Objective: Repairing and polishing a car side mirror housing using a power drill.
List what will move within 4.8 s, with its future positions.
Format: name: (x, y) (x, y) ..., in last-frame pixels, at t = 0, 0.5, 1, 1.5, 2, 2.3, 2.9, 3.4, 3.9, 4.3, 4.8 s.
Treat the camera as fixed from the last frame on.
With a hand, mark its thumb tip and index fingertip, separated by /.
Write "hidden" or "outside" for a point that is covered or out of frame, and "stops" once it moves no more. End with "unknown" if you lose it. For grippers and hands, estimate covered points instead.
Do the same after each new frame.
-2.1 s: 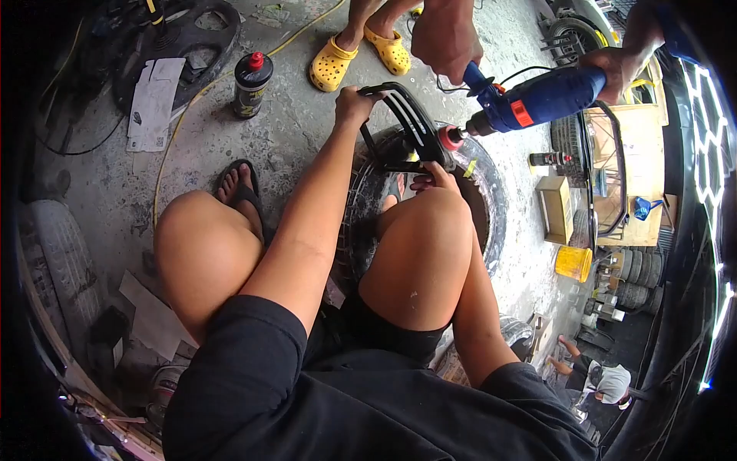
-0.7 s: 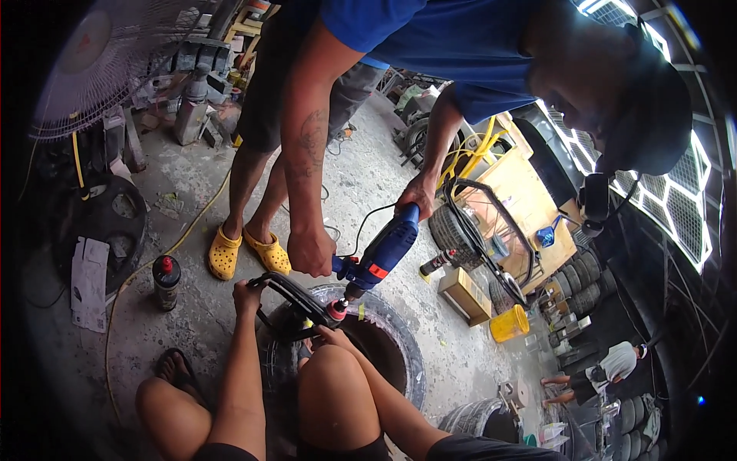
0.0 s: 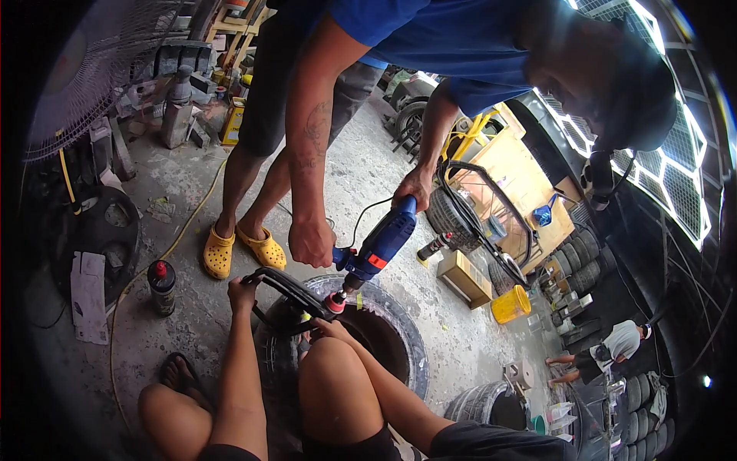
right hand: (311, 334)/(307, 322) (311, 327)/(308, 326) (319, 321)/(314, 330) (318, 325)/(315, 332) (319, 326)/(317, 330) (319, 322)/(316, 330) (321, 319)/(320, 325) (320, 330)/(319, 324) stops

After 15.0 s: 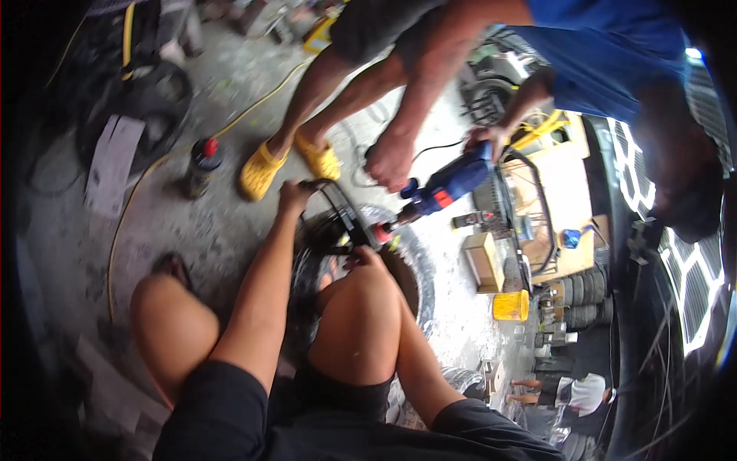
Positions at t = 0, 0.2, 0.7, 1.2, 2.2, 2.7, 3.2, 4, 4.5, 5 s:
left hand: (323, 185)/(308, 191) (319, 185)/(308, 193) (316, 184)/(305, 191) (316, 182)/(302, 189) (314, 188)/(301, 193) (331, 182)/(317, 185) (322, 187)/(318, 187) (319, 216)/(308, 205) (313, 210)/(303, 206) (308, 192)/(294, 183)
right hand: (355, 249)/(348, 253) (352, 249)/(345, 252) (350, 247)/(369, 253) (349, 245)/(372, 241) (343, 253)/(367, 235) (369, 248)/(376, 237) stops

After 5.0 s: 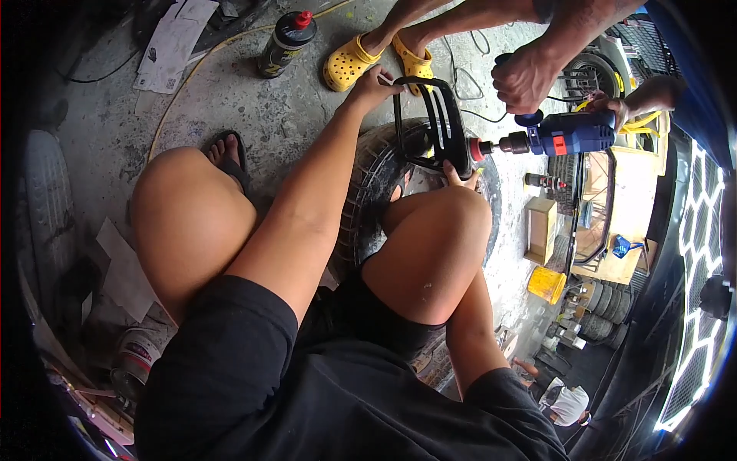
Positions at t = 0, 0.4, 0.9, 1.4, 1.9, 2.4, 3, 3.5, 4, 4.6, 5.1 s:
left hand: (402, 92)/(388, 80) (401, 130)/(393, 114) (396, 98)/(381, 93) (399, 107)/(390, 92) (397, 86)/(395, 89) (395, 84)/(393, 94) (394, 85)/(390, 95) (393, 84)/(394, 93) (393, 85)/(394, 96) (392, 84)/(397, 103) (393, 84)/(400, 101)

